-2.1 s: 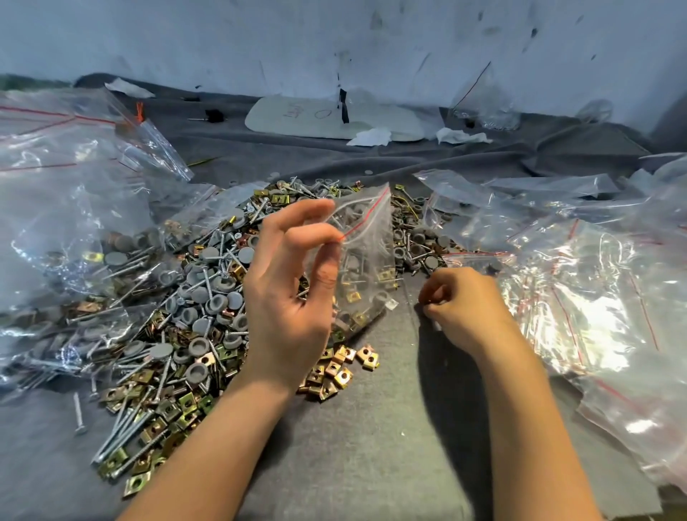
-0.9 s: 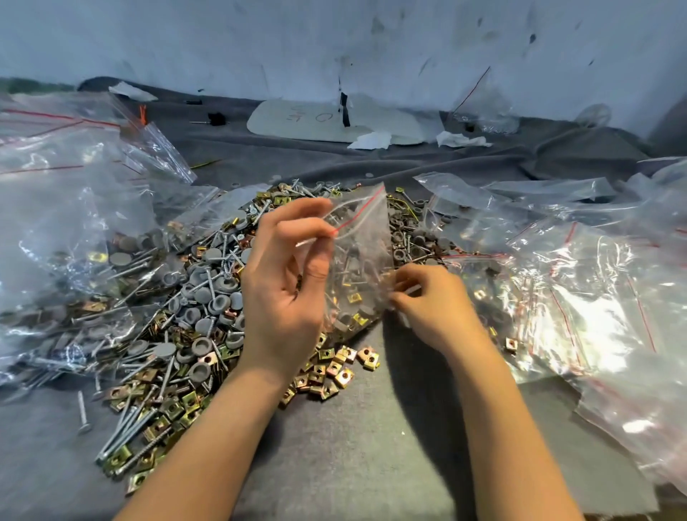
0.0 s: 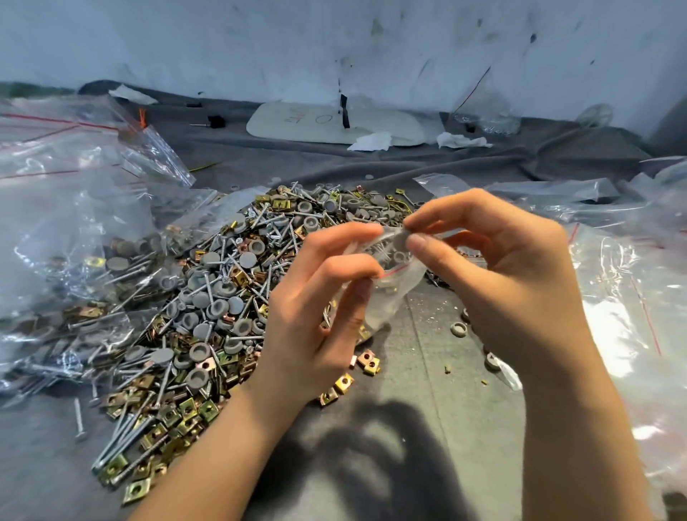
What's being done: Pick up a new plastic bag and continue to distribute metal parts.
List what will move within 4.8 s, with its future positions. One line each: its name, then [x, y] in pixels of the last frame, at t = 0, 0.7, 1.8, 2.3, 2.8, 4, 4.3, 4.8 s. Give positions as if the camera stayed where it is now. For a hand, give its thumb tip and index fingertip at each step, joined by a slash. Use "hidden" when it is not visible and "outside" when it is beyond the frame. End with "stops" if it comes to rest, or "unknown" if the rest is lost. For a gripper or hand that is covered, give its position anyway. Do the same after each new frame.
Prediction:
small clear zip bag with parts: [384, 288] [369, 276] [378, 280] [404, 284] [380, 278] [376, 286] stops
gray plastic cap: [458, 329] [450, 329] [399, 376] [458, 240] hidden hidden hidden hidden
left hand: [365, 273]/[375, 263] [334, 251]/[346, 241] [346, 263]/[359, 253] [386, 279]/[396, 278] [351, 267]/[363, 253] [353, 259]/[366, 248] [342, 244]/[342, 210] [334, 249]/[351, 250]
right hand: [402, 238]/[405, 226] [446, 341]/[441, 330] [385, 396]/[403, 372] [436, 261]/[461, 246] [462, 292]/[455, 286] [411, 245]/[411, 233] [420, 238]/[417, 237] [427, 238]/[430, 243]

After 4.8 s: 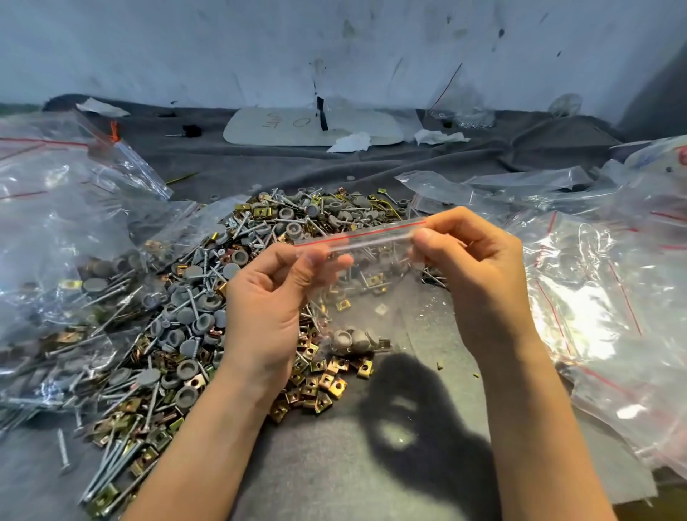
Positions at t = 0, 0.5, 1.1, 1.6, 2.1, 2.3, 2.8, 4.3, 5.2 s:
small clear zip bag with parts: [363, 292] [362, 294] [368, 296] [367, 301] [367, 304] [366, 304] [361, 304] [391, 279] [344, 238]
left hand: [318, 255]/[334, 255] [325, 254]/[334, 251] [329, 258]/[342, 264] [355, 271]/[342, 265] [349, 270]/[349, 263] [348, 272]/[349, 263] [341, 272]/[339, 266] [379, 308]/[373, 265] [342, 268]/[371, 280]
right hand: [409, 238]/[412, 243] [400, 245]/[402, 247] [383, 251]/[384, 254] [367, 266]/[374, 259] [355, 271]/[364, 258] [348, 273]/[355, 259] [348, 267]/[350, 259] [428, 221]/[437, 227] [365, 265]/[345, 264]

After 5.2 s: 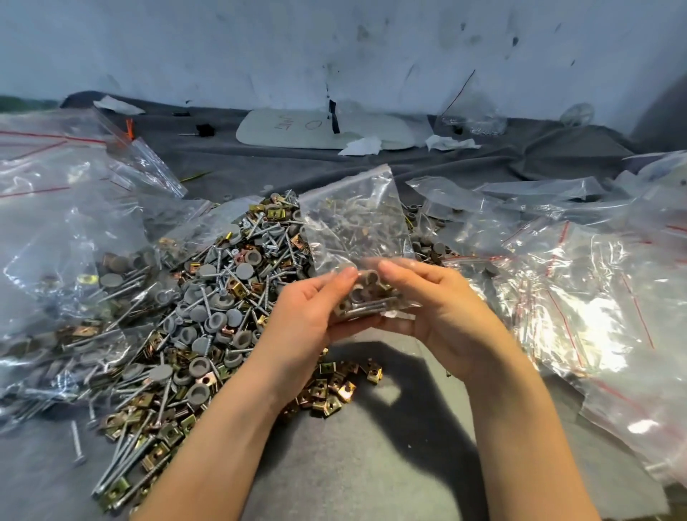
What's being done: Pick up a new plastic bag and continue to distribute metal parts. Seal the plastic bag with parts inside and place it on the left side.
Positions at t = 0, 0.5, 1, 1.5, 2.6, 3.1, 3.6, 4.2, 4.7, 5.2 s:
small clear zip bag with parts: [356, 242] [352, 233] outside [205, 301] stops
clear zip bag with red strip: hidden hidden hidden hidden [428, 346] [411, 385] [396, 381] [401, 388] [399, 387] [405, 393]
left hand: [356, 272]/[384, 285] [340, 262]/[358, 249] [76, 195]/[5, 156] [79, 199]/[16, 162] [364, 260]/[342, 218] [361, 326]/[371, 311] [356, 305]/[363, 271] [352, 323]/[384, 306] [363, 323]/[384, 301] [378, 337]/[390, 332]
right hand: [379, 269]/[358, 267] [392, 244]/[356, 245] [367, 228]/[324, 241] [394, 237]/[383, 242] [455, 269]/[444, 229] [404, 306]/[393, 290] [390, 313]/[393, 312] [385, 304]/[384, 294] [384, 327]/[381, 297] [391, 330]/[384, 316]

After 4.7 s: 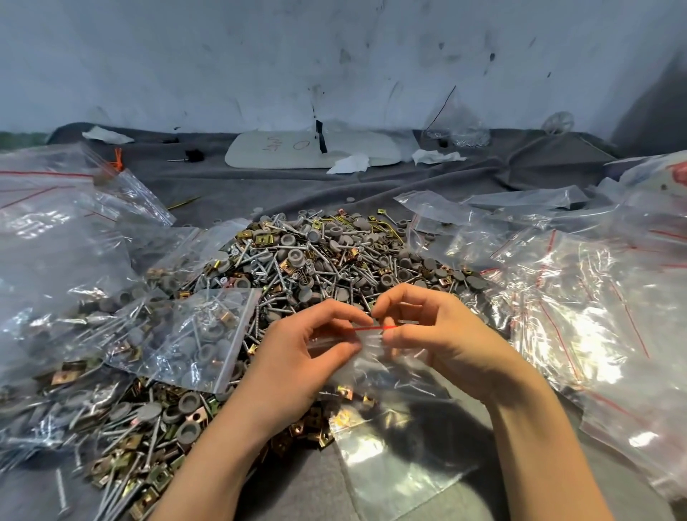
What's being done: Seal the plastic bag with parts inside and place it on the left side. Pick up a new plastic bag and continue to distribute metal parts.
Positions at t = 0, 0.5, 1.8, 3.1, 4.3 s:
clear zip bag with red strip: [395, 414] [402, 419] [401, 367] [402, 385] [411, 393]
gray plastic cap: hidden hidden [473, 321] [396, 378] [395, 388]
gray plastic cap: hidden hidden hidden [477, 339] [399, 316]
left hand: [355, 347]/[375, 325] [372, 361]/[383, 356] [343, 316]/[349, 322] [357, 334]/[372, 339] [370, 337]/[381, 340]
right hand: [377, 350]/[372, 321] [385, 353]/[376, 339] [470, 326]/[465, 314] [418, 278]/[405, 295] [403, 280]/[408, 277]

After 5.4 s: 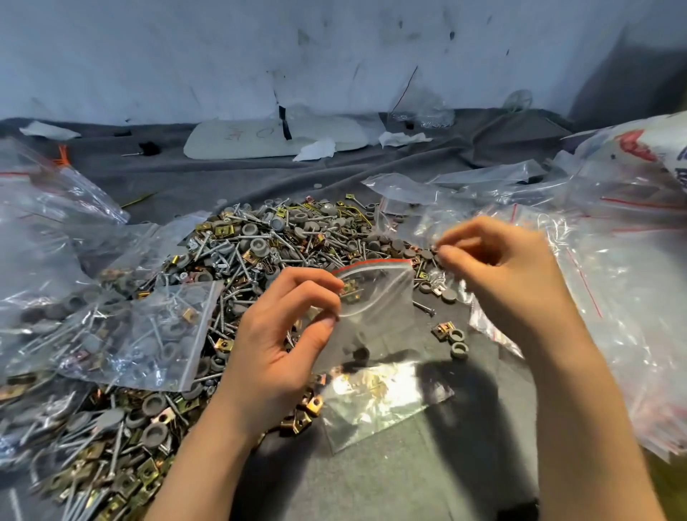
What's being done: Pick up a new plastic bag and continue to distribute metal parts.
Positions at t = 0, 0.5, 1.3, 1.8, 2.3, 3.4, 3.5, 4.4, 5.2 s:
clear zip bag with red strip: [376, 352] [381, 349] [373, 336] [378, 346] [371, 334] [364, 325] [361, 321] [332, 303] [357, 313]
gray plastic cap: [456, 336] [429, 263] hidden hidden hidden hidden hidden hidden hidden
gray plastic cap: [459, 351] [459, 351] [451, 351] [363, 279] hidden hidden hidden hidden hidden
left hand: [330, 313]/[341, 316] [335, 319]/[347, 322] [322, 302]/[335, 307] [337, 318]/[346, 318] [329, 306]/[338, 310] [322, 303]/[333, 301] [317, 297]/[330, 290] [263, 259]/[273, 259] [336, 298]/[347, 291]
right hand: [433, 253]/[431, 250] [426, 267]/[429, 257] [447, 360]/[449, 349] [359, 258]/[374, 256] [444, 301]/[432, 287] [452, 225]/[450, 222] [439, 267]/[432, 260] [418, 259]/[424, 253] [429, 241]/[427, 227]

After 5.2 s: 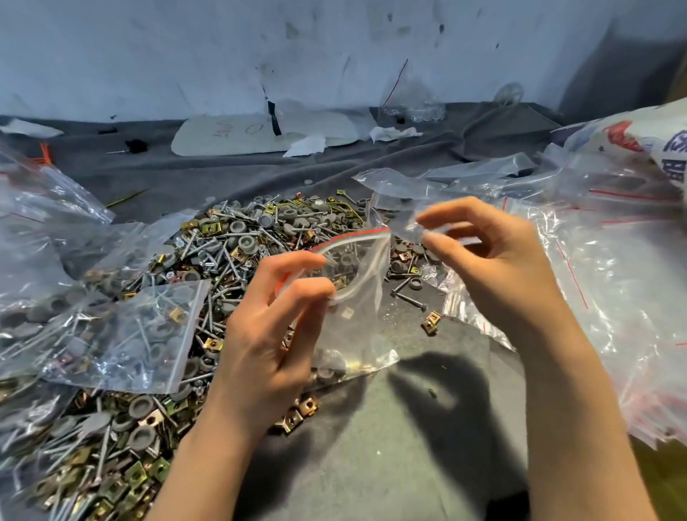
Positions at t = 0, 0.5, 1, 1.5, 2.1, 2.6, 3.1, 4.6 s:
clear zip bag with red strip: [346, 309] [345, 306] [345, 306] [356, 317] [326, 291] [358, 312] [342, 294] [321, 315]
brass square clip nut: [434, 318] [427, 332] [426, 331] [367, 247] hidden hidden hidden hidden
brass square clip nut: [429, 327] [429, 327] [429, 327] [429, 327] [407, 354] [401, 222] hidden hidden
left hand: [324, 294]/[336, 287] [318, 291]/[331, 284] [318, 291]/[328, 285] [337, 299]/[349, 291] [281, 271]/[293, 265] [337, 301]/[346, 293] [303, 285]/[314, 277] [268, 308]/[285, 304]
right hand: [418, 235]/[415, 221] [427, 334]/[419, 324] [416, 349]/[417, 337] [363, 252]/[366, 243] [401, 369]/[404, 353] [387, 234]/[408, 221] [433, 246]/[423, 236] [429, 244]/[423, 232]

